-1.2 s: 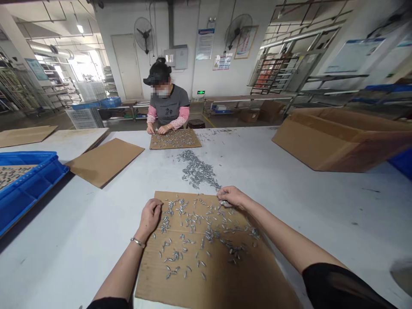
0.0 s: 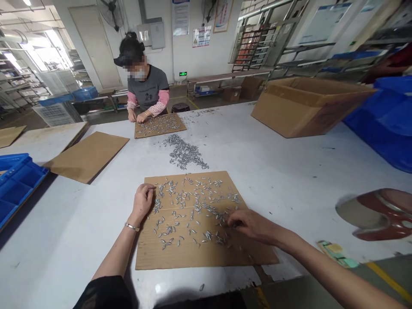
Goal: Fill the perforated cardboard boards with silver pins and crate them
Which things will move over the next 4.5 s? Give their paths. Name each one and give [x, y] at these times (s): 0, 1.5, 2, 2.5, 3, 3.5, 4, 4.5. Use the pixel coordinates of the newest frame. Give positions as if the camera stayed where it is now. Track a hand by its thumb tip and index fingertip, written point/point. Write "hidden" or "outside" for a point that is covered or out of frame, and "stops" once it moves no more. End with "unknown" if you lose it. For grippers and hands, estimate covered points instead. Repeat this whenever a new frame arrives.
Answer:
bunch of small silver pins: [193, 210] [192, 206] [194, 211] [194, 208] [189, 203] [183, 206] [188, 211] [192, 212]
left hand: [153, 189]/[156, 189] [198, 247]/[206, 246] [166, 218]/[173, 215] [159, 201]/[163, 202] [164, 188]/[171, 185] [148, 192]/[155, 191] [161, 194]/[167, 189] [162, 192]/[169, 187]

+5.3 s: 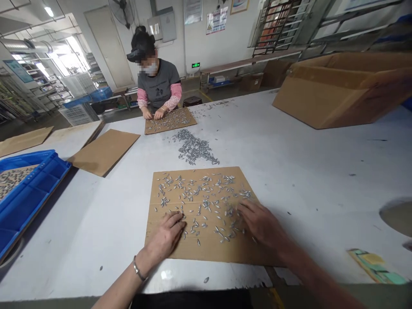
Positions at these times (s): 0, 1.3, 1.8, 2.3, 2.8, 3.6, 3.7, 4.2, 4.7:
left hand: [181, 229]/[188, 223] [170, 251]/[174, 246] [179, 248]/[181, 250] [162, 250]/[166, 246] [167, 246]/[170, 249] [164, 239]/[168, 243] [164, 241]/[169, 244] [165, 247]/[169, 246] [172, 242]/[175, 243]
right hand: [241, 216]/[228, 210] [217, 246]/[207, 244] [191, 241]/[192, 246] [198, 245]/[200, 252] [194, 233]/[195, 240] [187, 230]/[188, 238] [188, 231]/[188, 239] [191, 237]/[192, 245] [187, 230]/[190, 239]

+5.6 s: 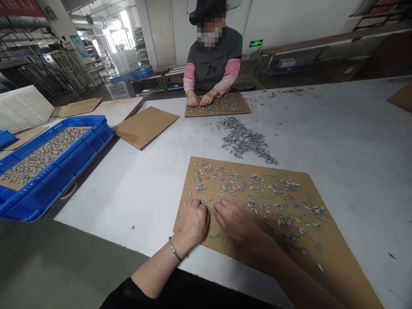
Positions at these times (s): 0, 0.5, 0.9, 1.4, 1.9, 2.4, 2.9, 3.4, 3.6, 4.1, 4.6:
left hand: [207, 212]/[204, 215] [202, 217]/[199, 221] [193, 215]/[196, 219] [192, 207]/[193, 210] [188, 209]/[191, 212] [188, 225]/[190, 232] [195, 205]/[194, 209] [187, 208]/[188, 212] [190, 213]/[190, 220] [181, 201]/[185, 203] [189, 196]/[191, 197]
right hand: [219, 211]/[219, 217] [224, 210]/[220, 215] [227, 211]/[223, 216] [213, 219]/[214, 227] [204, 217]/[203, 226] [211, 206]/[213, 213] [210, 200]/[211, 207] [210, 215]/[209, 222] [208, 206]/[210, 213] [203, 210]/[204, 217] [222, 202]/[227, 211]

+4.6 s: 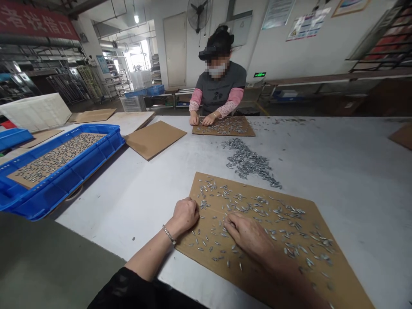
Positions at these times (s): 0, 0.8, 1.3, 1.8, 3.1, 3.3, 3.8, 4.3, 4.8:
left hand: [193, 211]/[195, 213] [193, 218]/[197, 221] [193, 223]/[195, 229] [205, 224]/[209, 227] [214, 222]/[212, 228] [213, 225]/[213, 229] [214, 224]/[215, 227] [191, 211]/[193, 216] [204, 218]/[207, 224]
right hand: [227, 221]/[232, 232] [213, 224]/[212, 231] [224, 219]/[227, 228] [233, 232]/[230, 239] [231, 238]/[232, 247] [230, 238]/[231, 247] [228, 225]/[227, 233] [229, 228]/[228, 236] [243, 241]/[242, 251]

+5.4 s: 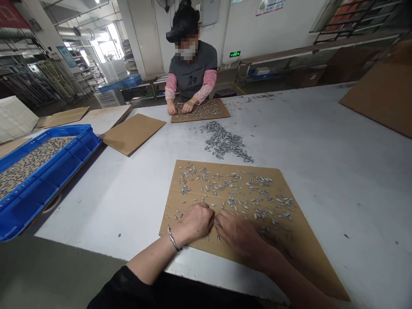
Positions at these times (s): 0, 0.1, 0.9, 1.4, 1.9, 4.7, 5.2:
bunch of small silver pins: [230, 197] [230, 198] [229, 198] [229, 198] [229, 198] [221, 176] [223, 201]
left hand: [210, 219]/[209, 223] [210, 218]/[209, 222] [211, 231]/[212, 234] [200, 209]/[203, 213] [211, 212]/[211, 214] unknown
right hand: [218, 221]/[220, 229] [222, 219]/[222, 228] [235, 220]/[239, 230] [235, 222]/[234, 229] [231, 216]/[231, 223] [201, 190]/[201, 190] [214, 193]/[209, 196]

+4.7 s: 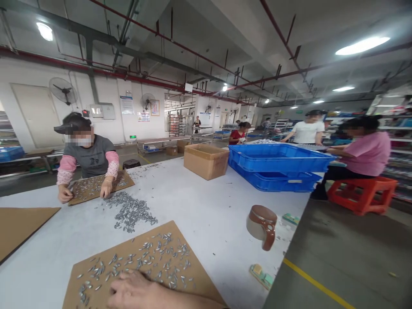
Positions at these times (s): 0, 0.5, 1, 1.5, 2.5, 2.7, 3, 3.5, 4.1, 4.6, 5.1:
bunch of small silver pins: [138, 266] [146, 306] [146, 304] [146, 301] [150, 302] [150, 299] stops
right hand: outside [133, 303]/outside unknown

